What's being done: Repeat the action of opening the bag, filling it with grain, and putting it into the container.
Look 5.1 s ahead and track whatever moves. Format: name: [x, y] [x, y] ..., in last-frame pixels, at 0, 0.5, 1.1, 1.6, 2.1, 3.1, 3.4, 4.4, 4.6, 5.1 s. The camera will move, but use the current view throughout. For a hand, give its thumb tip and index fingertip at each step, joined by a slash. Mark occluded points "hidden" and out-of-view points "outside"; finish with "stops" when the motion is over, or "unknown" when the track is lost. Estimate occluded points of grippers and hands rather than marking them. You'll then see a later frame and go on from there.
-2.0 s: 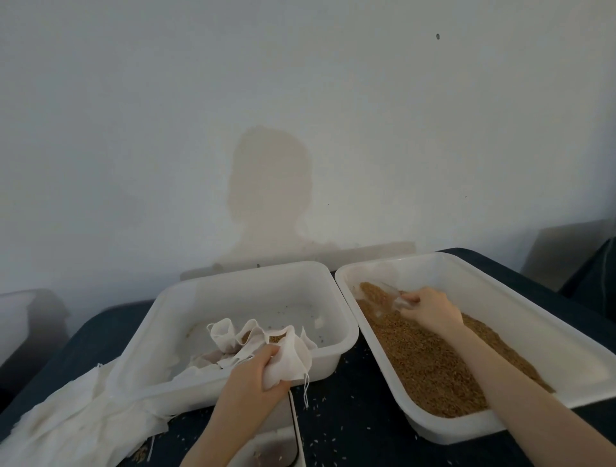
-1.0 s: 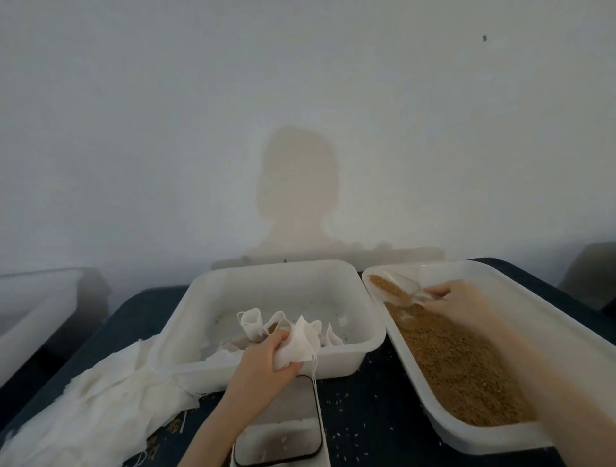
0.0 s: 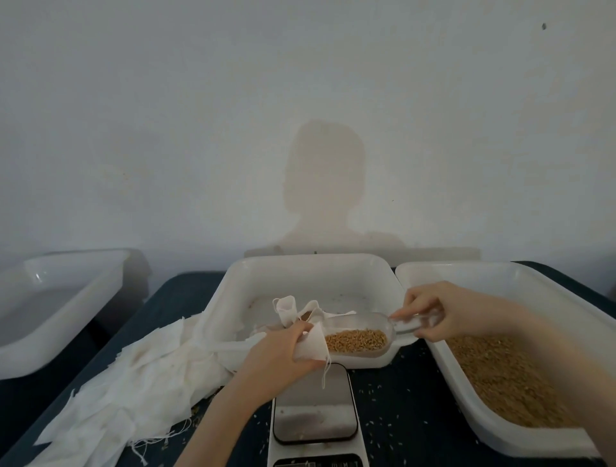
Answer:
clear plastic scoop: [373, 332] [370, 323] [369, 305] [411, 302] [461, 340] [470, 357] stops
small white drawstring bag: [311, 347] [331, 357] [335, 349] [342, 366] [330, 385] [317, 376] stops
left hand: [328, 359]/[320, 326] [347, 360]/[331, 341] [355, 353]/[335, 338] [353, 348]/[360, 347] [327, 365]/[341, 362] [261, 384]/[271, 375] [256, 384]/[265, 379] stops
right hand: [411, 333]/[385, 317] [394, 307]/[368, 295] [384, 288]/[364, 277] [432, 315]/[435, 318] [470, 346]/[487, 356] [358, 371]/[352, 377] [365, 368]/[363, 382] stops

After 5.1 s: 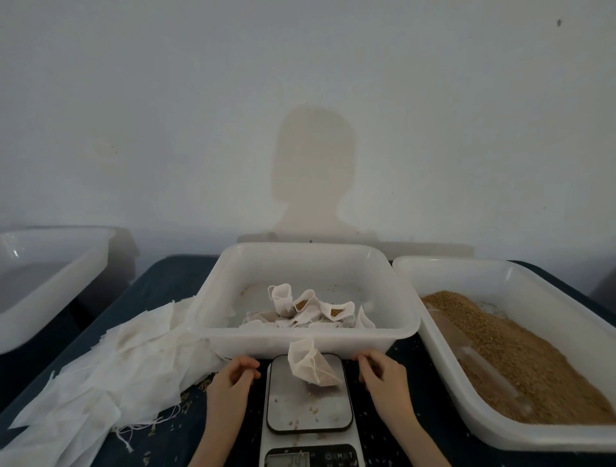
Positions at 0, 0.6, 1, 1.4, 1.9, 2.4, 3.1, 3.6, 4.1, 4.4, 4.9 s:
small white drawstring bag: [312, 365] [301, 363] [302, 355] [316, 303] [346, 308] [332, 295] [342, 293] stops
small white drawstring bag: hidden hidden hidden hidden hidden hidden [157, 330] [254, 335] [288, 346] [296, 355] [294, 351]
left hand: [250, 371]/[260, 369] [251, 375]/[261, 371] [252, 375]/[261, 371] [254, 375]/[263, 372] [256, 374]/[266, 371] [219, 349]/[227, 347] [144, 318]/[151, 316] [253, 335]/[255, 326] [305, 352]/[288, 347] [296, 347]/[293, 355] [291, 348]/[288, 357]
right hand: [358, 362]/[356, 373] [297, 363]/[296, 355] [305, 348]/[315, 359] [320, 289]/[332, 304] [346, 302]/[348, 310] [327, 296]/[330, 311] [281, 345]/[273, 360] [264, 317]/[251, 336] [282, 339]/[287, 358] [296, 342]/[295, 361] [301, 350]/[298, 357]

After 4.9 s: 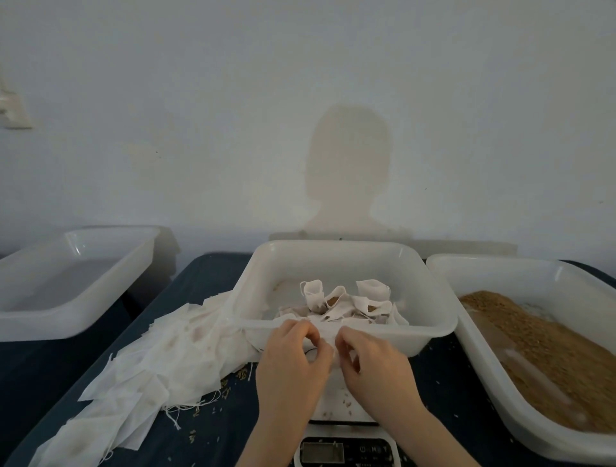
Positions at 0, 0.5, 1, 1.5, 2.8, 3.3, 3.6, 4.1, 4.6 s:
clear plastic scoop: [507, 353] [507, 353] [507, 353] [507, 353] [544, 355] [537, 357] [533, 338] [520, 317] [434, 319]
small white drawstring bag: [328, 345] [336, 364] [347, 365] [381, 367] [414, 372] [413, 368] [413, 361] [402, 349] [363, 328]
left hand: [325, 341]/[322, 349] [344, 350]/[341, 358] [368, 355]/[360, 354] [394, 378]/[388, 354] [429, 374]/[417, 371] [426, 369]/[421, 363] [421, 364]/[413, 373] [409, 362]/[405, 356] [373, 341]/[364, 312]
right hand: [334, 344]/[332, 350] [347, 359]/[354, 378] [363, 375]/[367, 387] [392, 366]/[403, 389] [574, 342]/[563, 335] [565, 355]/[566, 362] [566, 343]/[560, 343] [549, 329]/[538, 322] [482, 320]/[452, 315]

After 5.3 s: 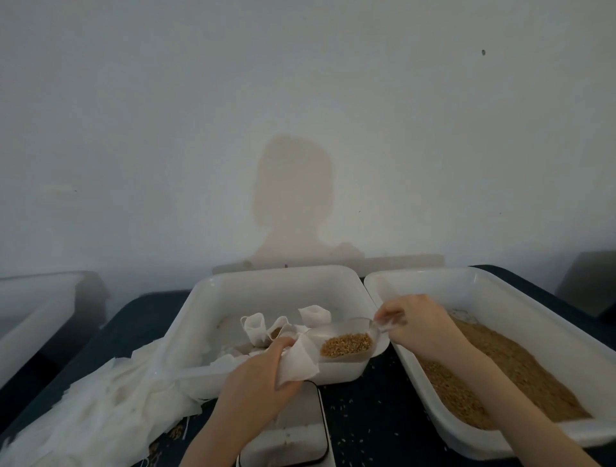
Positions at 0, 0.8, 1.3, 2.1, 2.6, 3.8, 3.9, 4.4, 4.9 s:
clear plastic scoop: [358, 337] [329, 319] [317, 304] [434, 321] [435, 357] [444, 374] stops
small white drawstring bag: [297, 363] [303, 358] [307, 356] [298, 394] [292, 402] [278, 408] [278, 408] [278, 408] [264, 409]
left hand: [305, 367]/[298, 331] [324, 354]/[306, 343] [329, 361]/[309, 362] [295, 376]/[302, 378] [287, 401]/[294, 406] [221, 417]/[230, 413] stops
right hand: [397, 328]/[371, 329] [343, 280]/[337, 283] [330, 291]/[328, 300] [457, 338]/[456, 347] [435, 348]/[451, 359] [344, 396]/[351, 417] [344, 396]/[352, 418] [342, 389]/[348, 411] [250, 403]/[239, 385]

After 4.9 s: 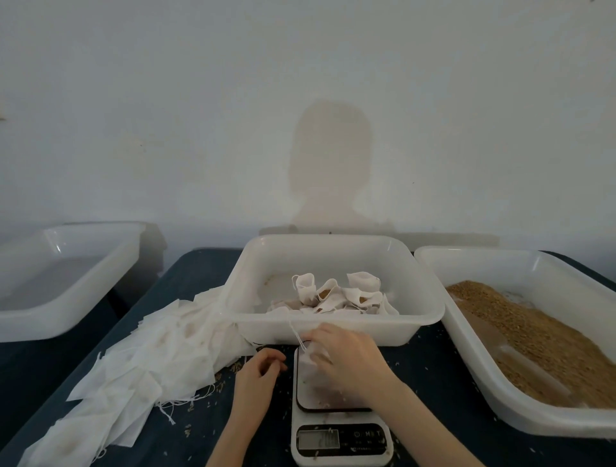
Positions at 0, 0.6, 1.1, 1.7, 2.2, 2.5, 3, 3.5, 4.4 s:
small white drawstring bag: [316, 358] [318, 286] [326, 298] stops
small white drawstring bag: hidden hidden hidden [199, 330] [181, 319] [228, 316] [308, 332] [354, 349] [363, 349]
left hand: [277, 361]/[286, 360] [277, 361]/[286, 360] [266, 354]/[274, 349] [186, 340]/[186, 331] [147, 316]/[156, 307] [191, 312]/[202, 305] [275, 320]/[284, 298] [350, 348]/[349, 346] [383, 373]/[371, 317]
right hand: [308, 349]/[297, 333] [324, 271]/[320, 275] [318, 292]/[315, 303] [271, 335]/[266, 347] [261, 347]/[254, 353] [273, 321]/[258, 330] [327, 314]/[324, 310] [363, 335]/[349, 347] [373, 340]/[386, 356]

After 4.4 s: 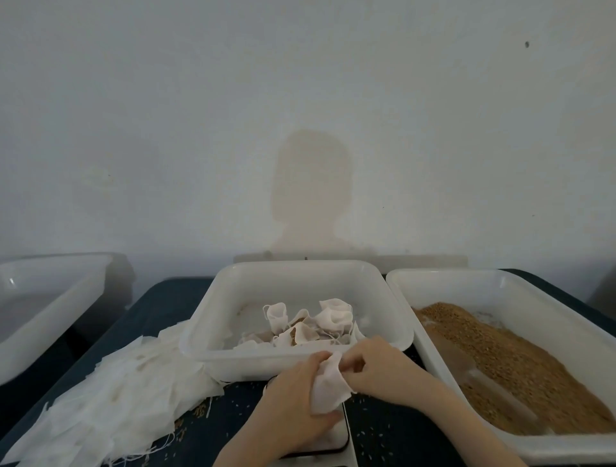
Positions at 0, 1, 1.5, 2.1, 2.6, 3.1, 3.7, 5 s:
clear plastic scoop: [472, 374] [467, 347] [455, 324] [442, 300] [433, 289] [359, 318] [361, 338] [365, 312]
small white drawstring bag: [329, 385] [343, 378] [344, 367] [345, 355] [327, 340] [289, 341] [297, 353] [316, 355]
left hand: [350, 410]/[338, 349] [352, 395]/[346, 382] unknown
right hand: [339, 375]/[352, 392] [470, 346]/[491, 357] unknown

